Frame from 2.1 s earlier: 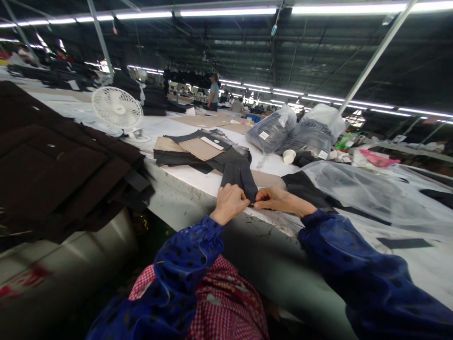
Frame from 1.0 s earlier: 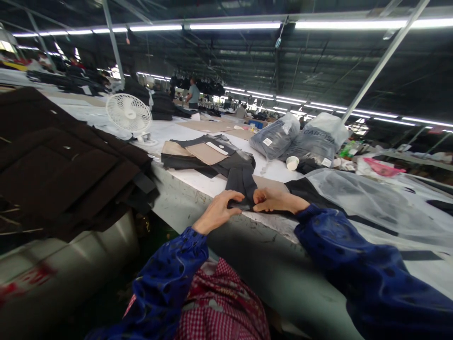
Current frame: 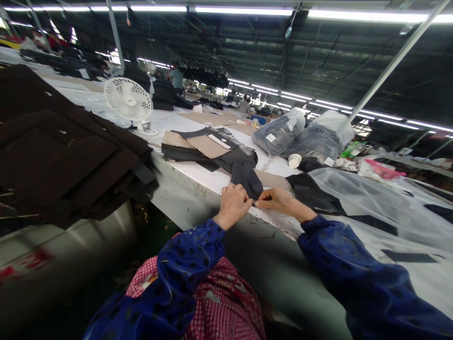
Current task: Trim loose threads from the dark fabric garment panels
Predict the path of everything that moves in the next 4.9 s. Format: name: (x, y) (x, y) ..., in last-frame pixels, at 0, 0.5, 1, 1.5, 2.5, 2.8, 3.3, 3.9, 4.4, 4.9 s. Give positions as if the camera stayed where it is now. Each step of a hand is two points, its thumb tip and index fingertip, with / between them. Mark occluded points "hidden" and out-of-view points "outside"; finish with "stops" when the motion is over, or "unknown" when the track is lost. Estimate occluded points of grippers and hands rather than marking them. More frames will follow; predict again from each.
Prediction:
left hand: (250, 199)/(247, 204) (247, 200)/(247, 205) (238, 188)/(241, 191) (243, 199)/(240, 201) (236, 194)/(237, 195) (237, 196)/(235, 199) (230, 188)/(232, 187) (235, 211)/(240, 201) (253, 173)/(256, 158) (239, 125)/(234, 131)
right hand: (255, 203)/(261, 206) (270, 189)/(269, 194) (250, 205)/(250, 203) (249, 204)/(252, 203) (243, 200)/(250, 203) (242, 200)/(251, 203) (237, 198)/(253, 202) (261, 195)/(261, 195) (273, 183)/(275, 174) (261, 141)/(262, 148)

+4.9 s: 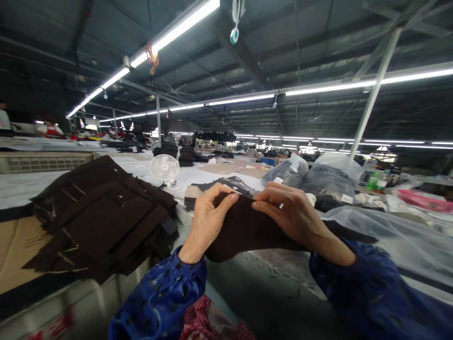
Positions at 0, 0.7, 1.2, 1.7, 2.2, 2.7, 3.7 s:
dark brown garment panel with tan pocket: (258, 230) (251, 229) (249, 234) (244, 240) (246, 232) (244, 232) (234, 228)
left hand: (238, 195)/(236, 198) (224, 197)/(220, 187) (217, 198)/(214, 188) (213, 205)/(212, 193) (200, 201)/(203, 193) (190, 201)/(193, 202) (170, 205)/(171, 205)
right hand: (254, 202)/(256, 207) (240, 197)/(236, 193) (225, 194)/(222, 193) (224, 196)/(224, 206) (243, 203)/(241, 199) (239, 209)/(235, 200) (239, 206)/(237, 196)

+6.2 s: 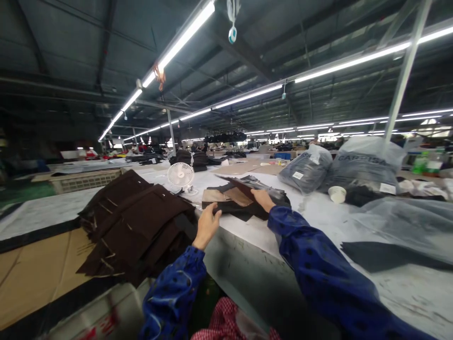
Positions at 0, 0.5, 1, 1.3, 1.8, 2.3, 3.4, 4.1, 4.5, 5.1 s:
dark brown garment panel with tan pocket: (237, 195) (274, 217) (305, 286) (299, 289) (294, 293) (300, 290) (292, 288) (309, 300) (312, 310) (320, 317)
left hand: (222, 212)/(219, 205) (214, 204)/(223, 212) (241, 263)/(240, 246) (228, 261)/(238, 243) (239, 252)/(251, 236) (292, 275)/(305, 269) (280, 243)/(280, 245) (284, 248)/(281, 258) (287, 266)/(286, 273) (287, 273)/(288, 277)

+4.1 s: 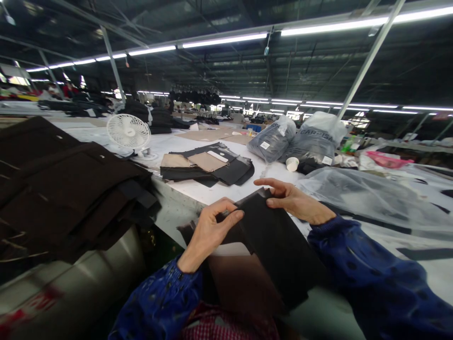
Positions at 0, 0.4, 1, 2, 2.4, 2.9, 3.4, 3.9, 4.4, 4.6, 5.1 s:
dark brown garment panel with tan pocket: (258, 255) (259, 263) (265, 268) (262, 270) (261, 268) (259, 265) (263, 280) (256, 284) (253, 283) (250, 282) (246, 283)
left hand: (243, 210)/(237, 220) (243, 226)/(240, 232) (242, 232)/(242, 235) (240, 226)/(233, 214) (237, 225)/(234, 219) (235, 227)/(232, 220) (239, 231)/(237, 218) (229, 234)/(226, 217) (229, 233)/(226, 219) stops
right hand: (265, 203)/(252, 186) (262, 216)/(248, 204) (259, 220)/(268, 221) (256, 214)/(265, 218) (253, 216)/(264, 218) (258, 199)/(270, 196) (245, 234)/(228, 223) (238, 230)/(234, 219) (236, 232)/(236, 235) (233, 240)/(230, 231) (236, 236)/(228, 231)

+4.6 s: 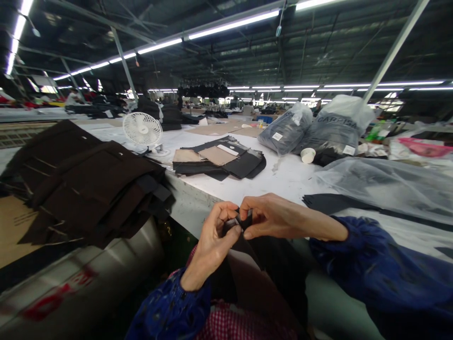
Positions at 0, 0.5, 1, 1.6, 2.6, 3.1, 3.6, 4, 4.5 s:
left hand: (242, 225)/(237, 211) (241, 225)/(239, 214) (237, 227)/(238, 214) (237, 231)/(240, 215) (243, 225)/(234, 210) (236, 225)/(234, 218) (230, 228)/(228, 217) (236, 223)/(228, 217) (236, 225)/(231, 213)
right hand: (246, 232)/(243, 223) (250, 229)/(241, 223) (250, 226)/(240, 219) (251, 228)/(241, 218) (251, 228)/(242, 218) (253, 228)/(243, 223) (245, 227)/(231, 227) (245, 226)/(231, 212) (246, 229)/(232, 214)

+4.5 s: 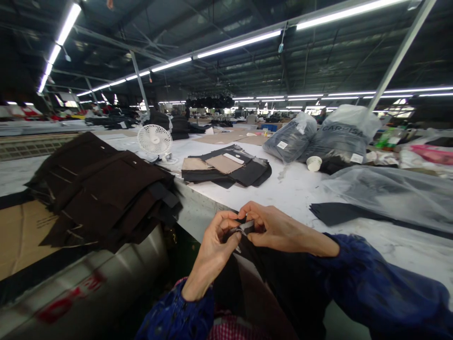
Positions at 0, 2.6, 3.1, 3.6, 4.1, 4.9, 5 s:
dark brown garment panel with tan pocket: (266, 281) hidden hidden (244, 263) (268, 268) (288, 265) (290, 271)

